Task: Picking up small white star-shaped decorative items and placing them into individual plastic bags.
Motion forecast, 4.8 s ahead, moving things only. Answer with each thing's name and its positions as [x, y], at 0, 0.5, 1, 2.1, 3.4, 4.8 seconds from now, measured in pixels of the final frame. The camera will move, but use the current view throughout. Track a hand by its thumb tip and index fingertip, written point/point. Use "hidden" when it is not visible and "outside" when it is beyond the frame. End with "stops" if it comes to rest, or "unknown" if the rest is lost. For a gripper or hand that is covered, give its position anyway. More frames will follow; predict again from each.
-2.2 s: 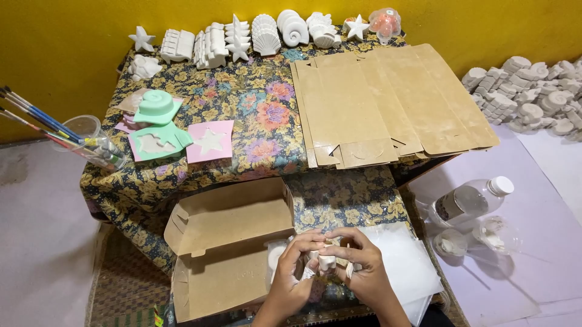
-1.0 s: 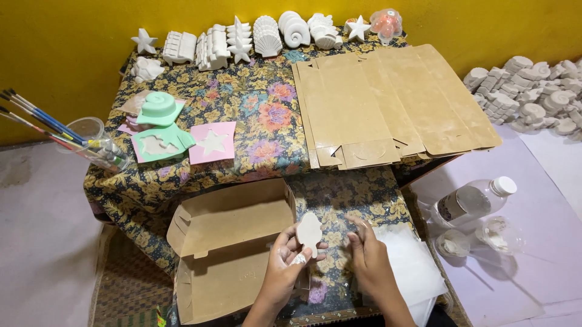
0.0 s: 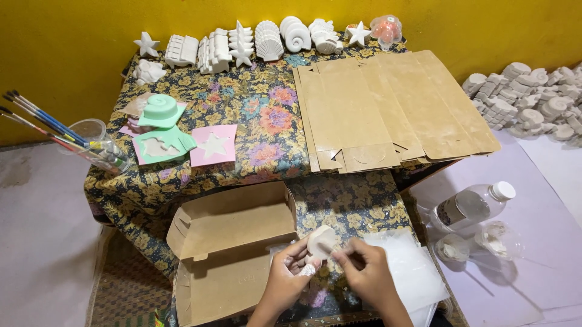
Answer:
white plaster fish figure: [321, 243] [321, 241] [324, 244] [316, 237] [316, 235] [319, 259]
left hand: [322, 262]/[317, 234] [322, 260]/[317, 234] [323, 262]/[318, 234] [318, 255]/[310, 228] [317, 253]/[308, 229] [325, 257]/[321, 245]
right hand: [335, 256]/[343, 267] [336, 250]/[341, 256] [327, 259]/[341, 267] [330, 247]/[337, 257] [329, 247]/[336, 256] [326, 244]/[331, 265]

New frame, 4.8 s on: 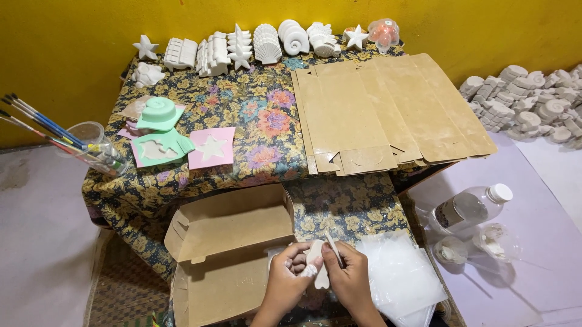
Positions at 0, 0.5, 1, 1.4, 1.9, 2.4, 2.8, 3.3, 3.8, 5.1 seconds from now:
white plaster fish figure: [317, 262] [306, 258] [294, 252] [301, 256] [304, 258] [300, 257] [301, 249] [304, 253] [300, 252] [308, 257]
small flat scraping stick: [334, 249] [330, 243] [318, 243] [319, 251] [323, 243] [319, 249] [322, 252] [316, 260] [321, 267] [323, 257]
left hand: [323, 259]/[319, 248] [305, 246]/[314, 244] [287, 238]/[301, 244] [295, 244]/[306, 240] [298, 245]/[307, 240] [294, 243]/[311, 238] [297, 245]/[307, 231] [298, 247]/[312, 238] [293, 244]/[306, 233] [314, 258]/[313, 246]
right hand: [324, 246]/[329, 268] [333, 248]/[327, 238] [324, 252]/[322, 244] [319, 255]/[320, 252] [329, 250]/[326, 245] [324, 252]/[321, 248] [326, 254]/[325, 252] [325, 258]/[319, 258] [328, 264]/[323, 267] [326, 256]/[324, 256]

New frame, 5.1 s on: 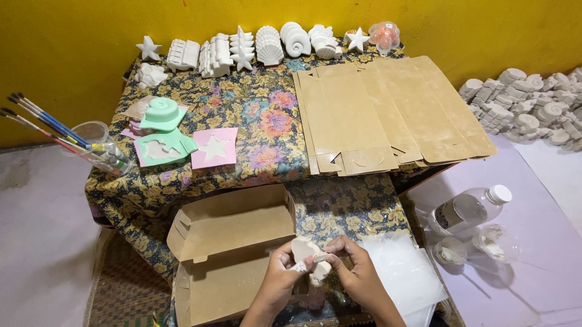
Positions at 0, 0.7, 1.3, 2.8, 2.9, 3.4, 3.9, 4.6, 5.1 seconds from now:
white plaster fish figure: [309, 256] [301, 250] [307, 251] [309, 252] [307, 252] [312, 256] [309, 252] [306, 243] [306, 244]
small flat scraping stick: [324, 256] [322, 253] [320, 251] [322, 247] [322, 243] [328, 248] [322, 251] [325, 243] [322, 249]
left hand: [315, 257]/[313, 246] [297, 244]/[300, 244] [304, 246]/[312, 250] [300, 244]/[313, 247] [298, 244]/[312, 244] [303, 248]/[314, 246] [302, 246]/[312, 245] [312, 254]/[307, 234] [302, 246]/[311, 235]

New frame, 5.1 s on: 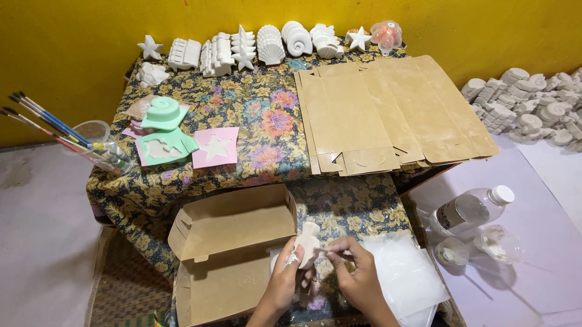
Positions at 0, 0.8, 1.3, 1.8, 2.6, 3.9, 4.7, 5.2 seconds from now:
small flat scraping stick: [323, 250] [323, 259] [339, 246] [340, 246] [333, 241] [325, 256] [330, 248] [324, 247]
left hand: [303, 246]/[312, 235] [302, 248]/[304, 239] [308, 251]/[302, 242] [322, 264]/[317, 246] [317, 260]/[311, 249] [301, 246]/[314, 245] [324, 264]/[319, 233] [320, 255]/[315, 232]
right hand: [328, 253]/[328, 254] [326, 257]/[324, 257] [329, 255]/[324, 247] [343, 254]/[325, 240] [336, 246]/[337, 250] [327, 258]/[328, 258] [330, 251]/[329, 247] [329, 253]/[329, 253]

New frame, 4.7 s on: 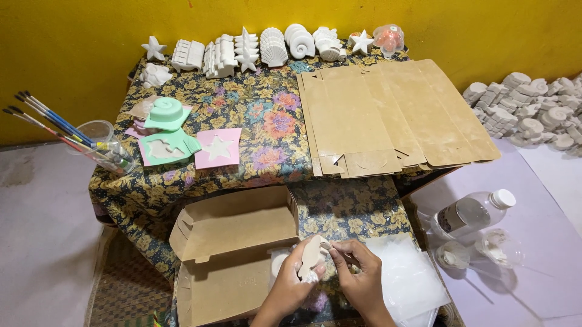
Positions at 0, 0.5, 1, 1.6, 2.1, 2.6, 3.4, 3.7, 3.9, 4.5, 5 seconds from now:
small flat scraping stick: [331, 249] [325, 248] [325, 249] [331, 250] [333, 252] [336, 243] [332, 250] [332, 243] [327, 251] [326, 264] [324, 262]
left hand: [325, 265]/[320, 235] [322, 257]/[316, 234] [320, 257]/[315, 235] [325, 264]/[319, 237] [326, 266]/[321, 240] [327, 270]/[327, 247] [323, 264]/[324, 246] [318, 263]/[329, 251] [313, 255]/[325, 257] [301, 247]/[318, 244] [301, 248]/[309, 245]
right hand: [331, 252]/[330, 248] [330, 255]/[331, 254] [329, 257]/[328, 255] [333, 254]/[334, 250] [335, 256]/[336, 255] [338, 249]/[338, 243] [334, 255]/[336, 254] [334, 250]/[332, 243] [330, 256]/[328, 249] [317, 263]/[318, 261] [319, 264]/[320, 265]

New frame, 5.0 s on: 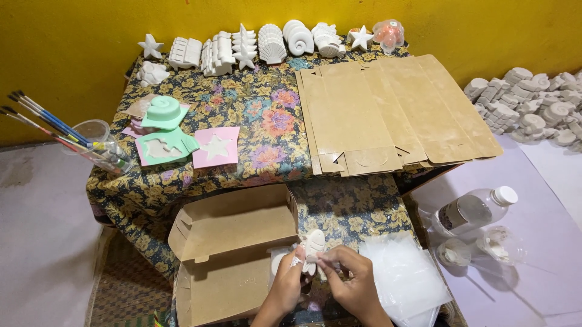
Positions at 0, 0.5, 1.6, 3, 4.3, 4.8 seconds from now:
white plaster fish figure: [313, 250] [311, 249] [314, 254] [313, 251] [305, 241] [301, 244]
small flat scraping stick: [324, 261] [322, 252] [329, 248] [330, 244] [325, 238] [325, 244]
left hand: [301, 247]/[309, 243] [301, 247]/[314, 264] [323, 263]/[316, 248] [317, 261]/[309, 254] [308, 250]/[291, 244] [299, 246]/[281, 233]
right hand: [319, 263]/[319, 264] [324, 255]/[321, 249] [332, 253]/[333, 247] [330, 248]/[327, 244] [328, 248]/[328, 240] [328, 252]/[328, 248]

